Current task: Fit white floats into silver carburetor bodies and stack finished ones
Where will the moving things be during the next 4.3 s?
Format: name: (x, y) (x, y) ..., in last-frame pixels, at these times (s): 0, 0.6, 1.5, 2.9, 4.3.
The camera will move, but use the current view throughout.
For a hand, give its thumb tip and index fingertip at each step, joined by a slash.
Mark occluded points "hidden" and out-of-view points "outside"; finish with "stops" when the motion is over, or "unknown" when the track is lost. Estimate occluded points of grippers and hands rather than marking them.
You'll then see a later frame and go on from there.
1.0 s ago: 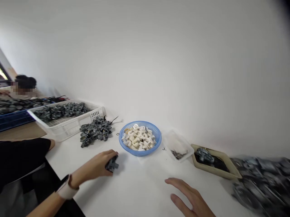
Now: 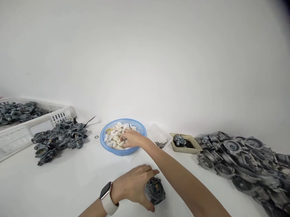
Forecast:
white plastic float: (124, 140) (161, 173) (156, 189) stops
left hand: (155, 216)/(161, 173) (149, 212)/(152, 180) (157, 211)/(155, 188) (160, 200)/(158, 185) (159, 196)/(157, 184)
right hand: (123, 146)/(122, 141) (161, 179)/(156, 169) (157, 200)/(149, 187) (157, 142)/(158, 142) (163, 185)/(158, 179)

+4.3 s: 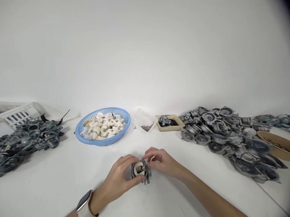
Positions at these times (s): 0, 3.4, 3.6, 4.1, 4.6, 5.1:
silver carburetor body: hidden (108, 181) (149, 174) (150, 174) (149, 173) (154, 176)
white plastic float: hidden hidden hidden (114, 122) (139, 144) (169, 170)
left hand: (143, 175)/(142, 165) (111, 195)/(112, 167) (151, 192)/(147, 165) (152, 197)/(155, 156) (151, 195)/(153, 160) (150, 194)/(158, 162)
right hand: (147, 164)/(142, 160) (177, 186)/(165, 168) (167, 187)/(145, 165) (112, 127)/(114, 124) (138, 148)/(131, 142) (173, 181)/(171, 172)

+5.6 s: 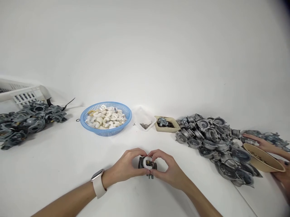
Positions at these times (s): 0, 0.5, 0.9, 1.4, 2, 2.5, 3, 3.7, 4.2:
right hand: (153, 171)/(154, 164) (144, 124)/(146, 123) (140, 124)/(144, 124) (153, 154)/(153, 155) (153, 154)/(151, 157) (153, 166)/(150, 156) (153, 166)/(150, 159) (155, 166)/(151, 162) (155, 167)/(151, 162)

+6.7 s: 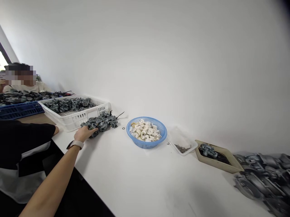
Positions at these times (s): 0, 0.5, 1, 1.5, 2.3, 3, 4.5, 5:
silver carburetor body: (92, 131) (107, 133) outside outside outside outside outside outside
tan plastic float: (134, 125) (134, 125) (134, 125) (134, 125) (134, 125) (146, 128) outside (190, 216)
left hand: (98, 128)/(90, 132) (114, 136)/(109, 135) outside outside/(186, 213) outside/(199, 211) outside/(189, 208) outside/(191, 205) outside/(190, 208)

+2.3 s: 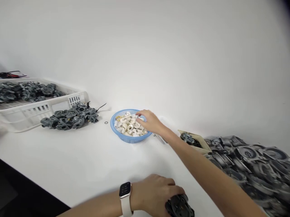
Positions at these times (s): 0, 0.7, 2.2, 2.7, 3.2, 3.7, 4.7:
tan plastic float: (118, 119) (134, 122) (180, 204) stops
left hand: outside/(186, 196) outside/(178, 195) (188, 216)/(180, 193) (186, 215)/(179, 196) outside/(179, 198) (179, 212)/(180, 196) (179, 208)/(181, 195)
right hand: (136, 119)/(135, 115) (138, 127)/(128, 121) outside/(185, 199) (187, 189)/(179, 173) (162, 139)/(164, 138) (164, 141)/(165, 139) (184, 172)/(180, 171)

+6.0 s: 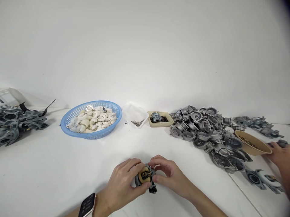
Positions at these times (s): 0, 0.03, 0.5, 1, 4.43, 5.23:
left hand: (146, 180)/(147, 169) (147, 180)/(147, 169) (148, 181)/(147, 169) (131, 169)/(137, 155) outside outside
right hand: (153, 177)/(149, 168) (153, 178)/(149, 168) (153, 181)/(151, 173) (145, 193)/(143, 173) unknown

